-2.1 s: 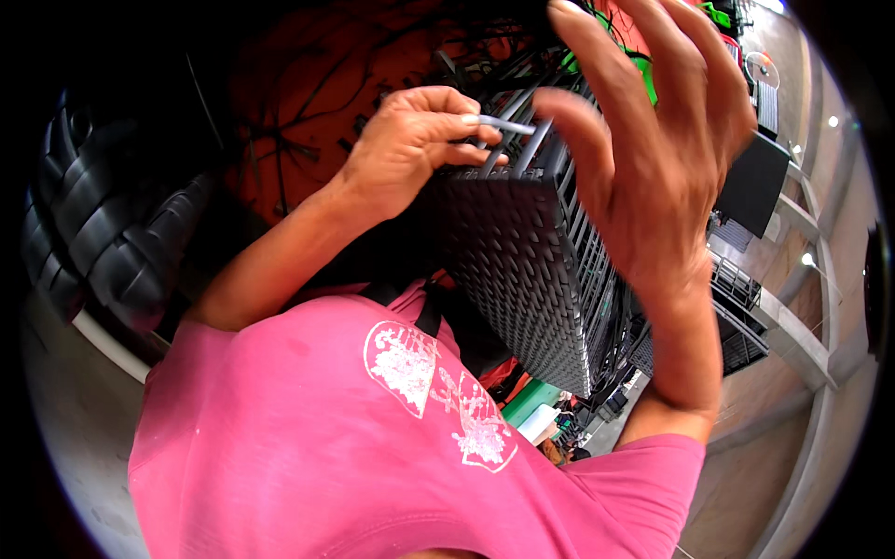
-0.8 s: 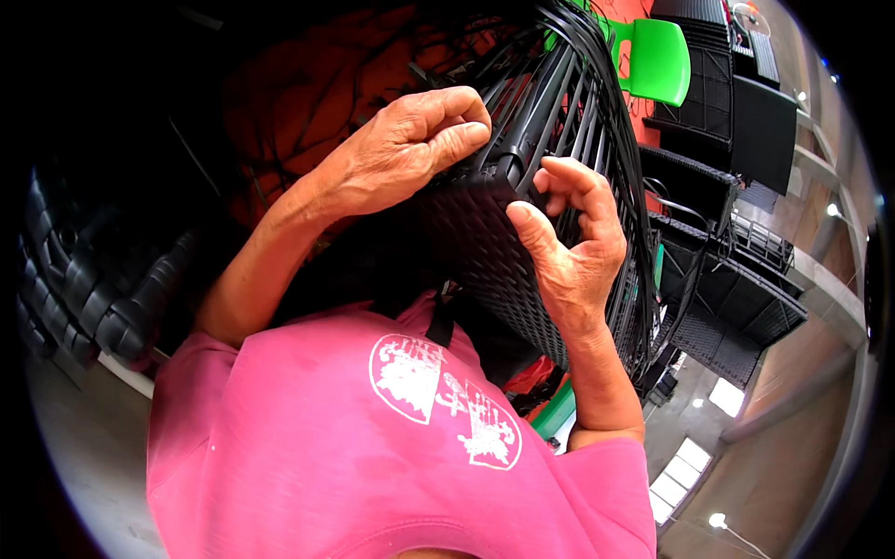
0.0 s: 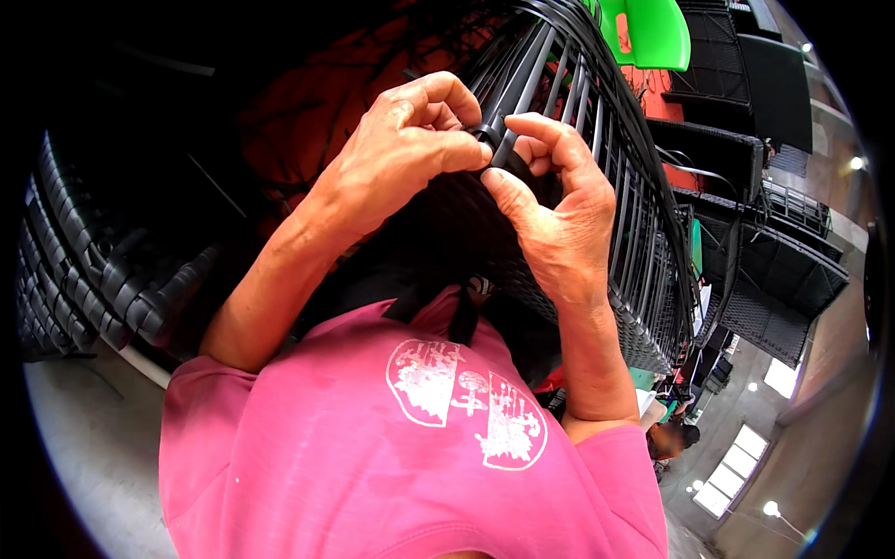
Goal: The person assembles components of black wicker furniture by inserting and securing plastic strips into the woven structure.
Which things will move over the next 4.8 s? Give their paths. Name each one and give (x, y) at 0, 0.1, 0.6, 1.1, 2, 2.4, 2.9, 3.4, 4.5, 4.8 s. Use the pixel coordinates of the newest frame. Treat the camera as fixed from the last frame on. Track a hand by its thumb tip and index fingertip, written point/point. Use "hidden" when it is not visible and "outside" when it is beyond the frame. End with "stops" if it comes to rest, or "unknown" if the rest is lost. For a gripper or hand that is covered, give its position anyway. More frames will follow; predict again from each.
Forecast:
black wicker furniture frame: (566, 189) (577, 194) (563, 211) (554, 198) (505, 186) (477, 188) (472, 200) (469, 193) (472, 205) (467, 206)
black plastic weaving strip: (489, 137) (490, 138) (473, 140) (474, 145) (470, 169) (469, 187) (474, 193) (466, 185) stops
left hand: (482, 152)/(475, 127) (478, 149)/(477, 122) (456, 153)/(442, 136) (460, 158)/(461, 130) (451, 170)/(443, 175) (450, 179)/(426, 192) (454, 189)/(448, 195) (442, 159)/(438, 173) (438, 160)/(431, 188) (434, 154)/(436, 185)
right hand: (485, 181)/(510, 126) (484, 182)/(512, 130) (475, 192)/(497, 146) (469, 180)/(495, 145) (469, 195)/(500, 173) (470, 212)/(502, 190) (468, 224)/(501, 187) (466, 223)/(488, 179) (469, 220)/(501, 186) (468, 216)/(495, 177)

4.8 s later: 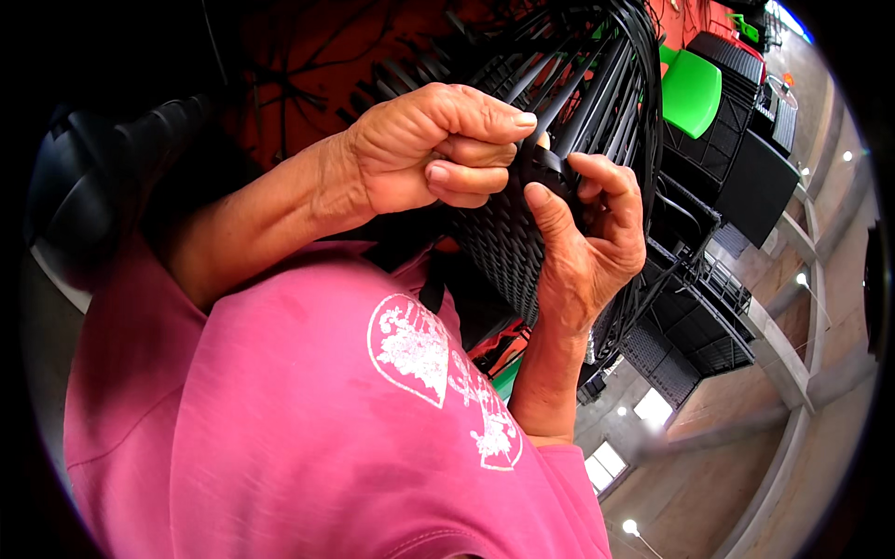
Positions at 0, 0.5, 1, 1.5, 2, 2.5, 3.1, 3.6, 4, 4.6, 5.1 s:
black wicker furniture frame: (543, 182) (542, 190) (538, 198) (577, 197) (562, 203) (576, 225) (603, 243) (602, 238) (599, 237) (582, 242) (592, 245)
black plastic weaving strip: (545, 159) (532, 165) (513, 173) (463, 137) (416, 92) hidden hidden hidden hidden hidden hidden
left hand: (532, 114)/(524, 146) (506, 137)/(508, 162) (498, 164)/(465, 166) (414, 139)/(382, 143) (411, 85)/(402, 68) (506, 192)/(548, 169) (506, 166)/(552, 157) (511, 154)/(560, 142) (497, 160)/(552, 159) (493, 160)/(543, 163) (514, 165)/(552, 165)
right hand: (519, 187)/(569, 166) (512, 196)/(553, 170) (501, 198)/(553, 164) (551, 223)/(622, 202) (533, 263)/(598, 246) (526, 260)/(586, 244) (561, 263)/(602, 272) (532, 176)/(575, 187) (523, 184)/(561, 184) (529, 189)/(539, 192) (542, 229)/(571, 236)

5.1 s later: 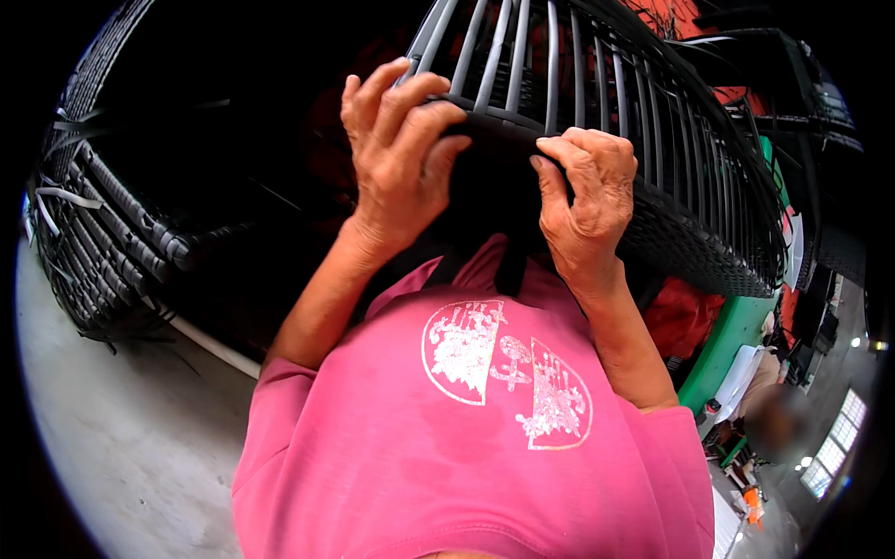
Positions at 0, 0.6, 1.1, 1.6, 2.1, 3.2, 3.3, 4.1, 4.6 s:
black wicker furniture frame: (587, 133) (584, 129) (573, 134) (577, 135) (577, 134) (598, 124) (607, 126) (614, 144) (616, 152)
left hand: (457, 133)/(456, 110) (492, 147)/(508, 131) (486, 148)/(518, 120) (484, 145)/(505, 97) (499, 146)/(513, 118) (538, 193)/(547, 141) (539, 189)/(557, 147) (493, 119)/(499, 87) (490, 136)/(492, 104)
right hand: (537, 157)/(543, 141) (521, 152)/(523, 129) (528, 153)/(522, 112) (540, 151)/(552, 107) (517, 150)/(517, 121) (580, 38)/(520, 53) (566, 36)/(514, 53) (549, 148)/(565, 115) (520, 134)/(526, 113)

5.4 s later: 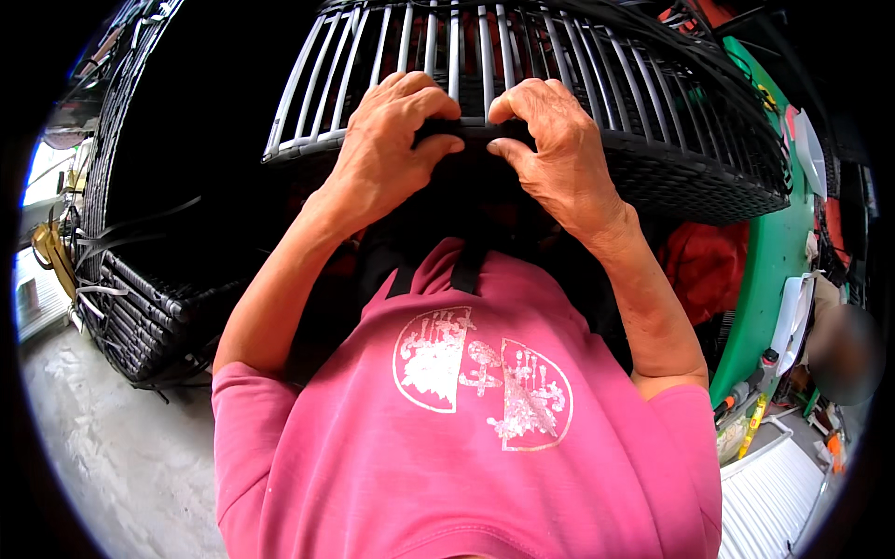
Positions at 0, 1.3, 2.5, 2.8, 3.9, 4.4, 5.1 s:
black wicker furniture frame: (510, 112) (502, 111) (518, 127) (527, 121) (578, 135) stops
left hand: (449, 140)/(449, 113) (473, 154)/(479, 124) (479, 159)/(479, 128) (476, 165)/(472, 126) (611, 134)/(649, 131) (712, 165)/(726, 160) (718, 229)/(728, 213)
right hand: (499, 141)/(505, 120) (512, 147)/(496, 126) (544, 167)/(557, 130) (564, 166)/(600, 106) (712, 256)/(726, 257) (718, 228)/(731, 228) (743, 241)/(753, 227)

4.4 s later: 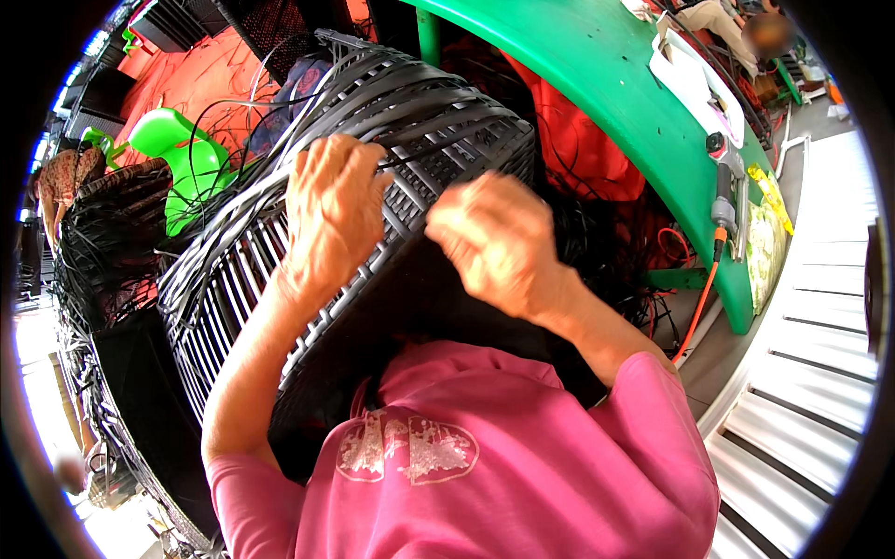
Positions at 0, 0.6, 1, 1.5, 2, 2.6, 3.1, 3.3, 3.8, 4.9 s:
black plastic weaving strip: hidden hidden hidden hidden hidden (428, 155) (360, 243) (366, 212) (632, 164) (503, 249)
left hand: (384, 181)/(382, 162) (477, 188)/(467, 163) (479, 186)/(469, 163) (463, 149)/(465, 132) (467, 133)/(475, 114) (407, 180)/(401, 170) (230, 411)/(229, 420) (209, 429)/(211, 426) (494, 297)/(502, 291) (491, 253)/(487, 267)
right hand: (443, 224)/(445, 214) (515, 154)/(501, 134) (508, 155)/(484, 147) (568, 142)/(567, 140) (549, 157)/(550, 151) (541, 169)/(543, 168) (294, 407)/(259, 372) (578, 101)/(570, 91) (562, 266)/(559, 198) (513, 266)/(504, 245)

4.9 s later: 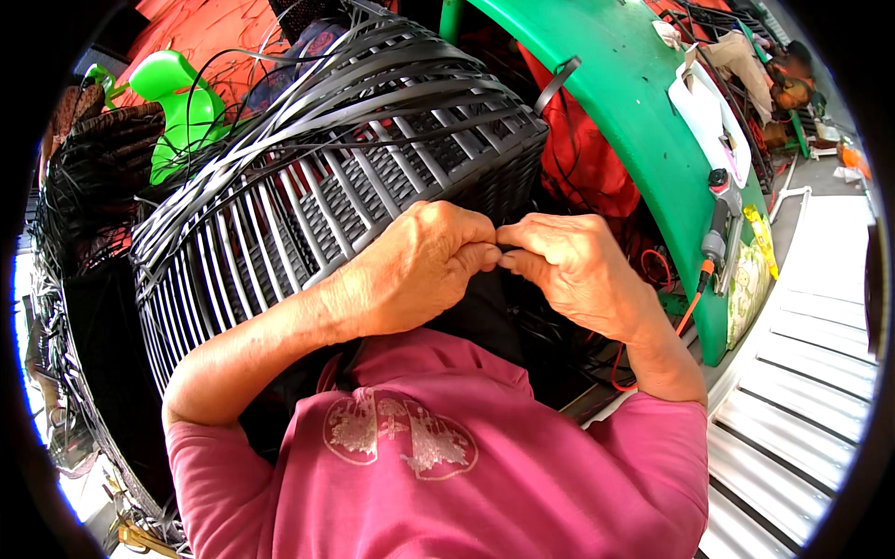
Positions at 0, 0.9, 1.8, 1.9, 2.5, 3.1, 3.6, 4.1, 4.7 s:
black plastic weaving strip: (501, 247) (572, 116) (514, 101) (491, 105) (466, 100) (478, 130) (464, 136) (463, 124) (413, 132)
left hand: (490, 250)/(482, 263) (486, 147)/(488, 128) (474, 110)/(470, 113) (478, 110)/(476, 114) (417, 155)/(414, 126) (446, 156)/(448, 142) (444, 137)/(444, 129) (449, 133)/(441, 125) (397, 123)/(402, 120)
right hand: (508, 266)/(503, 243) (618, 122)/(630, 131) (541, 101)/(542, 91) (504, 120)/(501, 106) (488, 117)/(486, 101) (511, 124)/(527, 120) (485, 136)/(493, 129) (489, 124)/(483, 118) (425, 134)/(412, 129)

